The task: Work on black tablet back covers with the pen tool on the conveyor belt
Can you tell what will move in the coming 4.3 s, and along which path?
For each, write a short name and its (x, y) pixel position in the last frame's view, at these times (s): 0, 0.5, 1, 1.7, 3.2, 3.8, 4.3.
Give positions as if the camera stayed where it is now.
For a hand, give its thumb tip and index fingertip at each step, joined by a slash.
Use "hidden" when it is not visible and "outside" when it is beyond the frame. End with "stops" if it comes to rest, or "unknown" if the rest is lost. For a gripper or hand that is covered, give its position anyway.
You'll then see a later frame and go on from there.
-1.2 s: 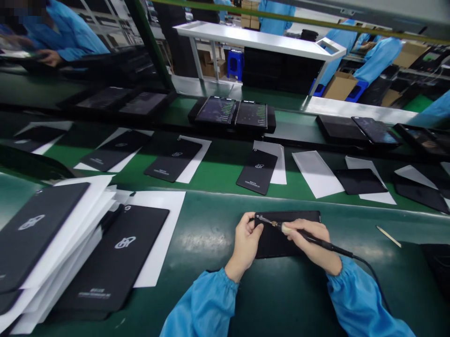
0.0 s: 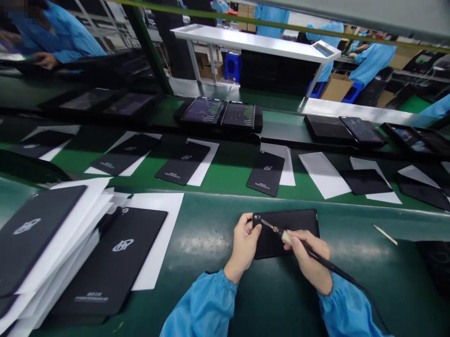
soldering pen tool: (301, 246) (300, 215) (338, 165) (278, 181) (314, 233) (303, 241) (306, 238)
black tablet back cover: (285, 234) (283, 235) (316, 179) (363, 185) stops
black tablet back cover: (265, 173) (265, 173) (265, 173) (278, 169) (283, 234) stops
right hand: (294, 238)/(288, 235) (294, 213)/(287, 213) (325, 170)/(322, 168) (265, 184)/(272, 178) (304, 225)/(300, 222) (288, 239)/(285, 235) (290, 235)/(287, 233)

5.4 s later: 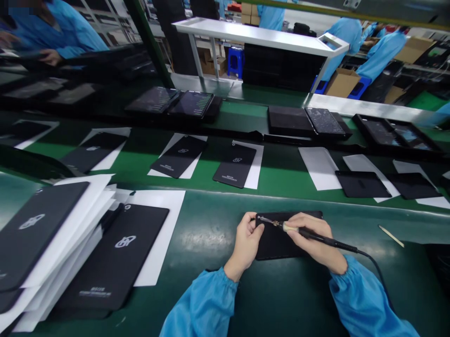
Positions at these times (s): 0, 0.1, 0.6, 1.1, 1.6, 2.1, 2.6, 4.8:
soldering pen tool: (305, 233) (304, 234) (310, 243) (303, 244) (321, 233) (325, 189) (274, 168) hidden
black tablet back cover: (288, 235) (288, 235) (290, 237) (290, 238) (295, 239) (309, 205) (359, 187) (359, 187)
black tablet back cover: (235, 165) (235, 165) (235, 165) (235, 165) (235, 165) (235, 165) (253, 166) (289, 246)
right hand: (289, 231)/(285, 229) (288, 232)/(284, 230) (296, 234)/(292, 236) (292, 235)/(287, 239) (305, 230)/(301, 221) (320, 190)/(310, 187) (261, 177)/(264, 169) unknown

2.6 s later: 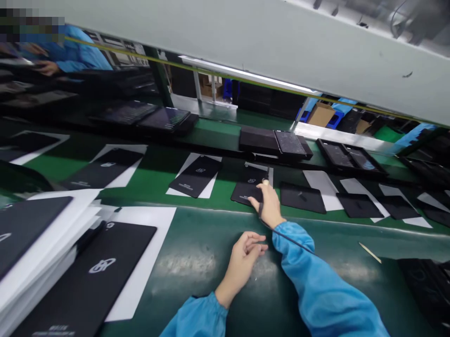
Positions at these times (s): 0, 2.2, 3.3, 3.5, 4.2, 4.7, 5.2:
soldering pen tool: (266, 187) hidden (295, 254) (298, 252) (295, 243) (294, 247) (299, 258)
black tablet back cover: (249, 185) (281, 258) (280, 252) stops

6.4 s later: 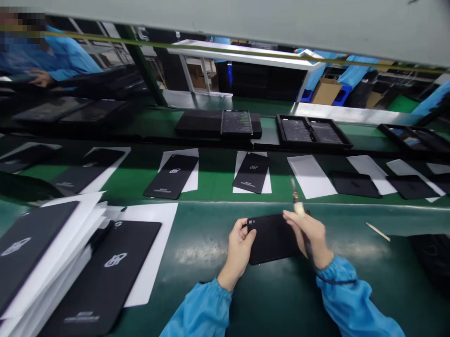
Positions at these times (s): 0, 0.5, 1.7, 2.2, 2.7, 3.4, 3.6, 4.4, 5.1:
soldering pen tool: (301, 215) (312, 172) hidden hidden (315, 224) (299, 248) (296, 246) (298, 238) (298, 239)
black tablet back cover: (276, 238) (297, 188) hidden hidden (325, 194) stops
black tablet back cover: (252, 172) (252, 172) hidden (260, 250) (272, 266) (279, 249) (279, 247) stops
left hand: (260, 229)/(253, 224) (264, 229)/(259, 224) (266, 237)/(258, 231) (258, 231)/(254, 227) (260, 233)/(254, 227) (262, 231)/(255, 228) stops
right hand: (289, 224)/(282, 216) (309, 178)/(301, 176) unknown

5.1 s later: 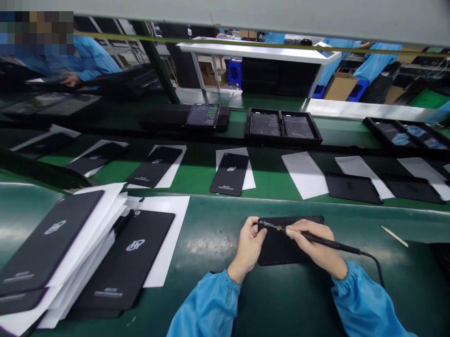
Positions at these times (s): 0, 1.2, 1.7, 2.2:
soldering pen tool: (307, 237) (307, 249) (303, 252) (298, 264)
right hand: (292, 233)/(288, 234) (295, 242)/(293, 240) (291, 245)/(288, 244) (289, 254)/(286, 250)

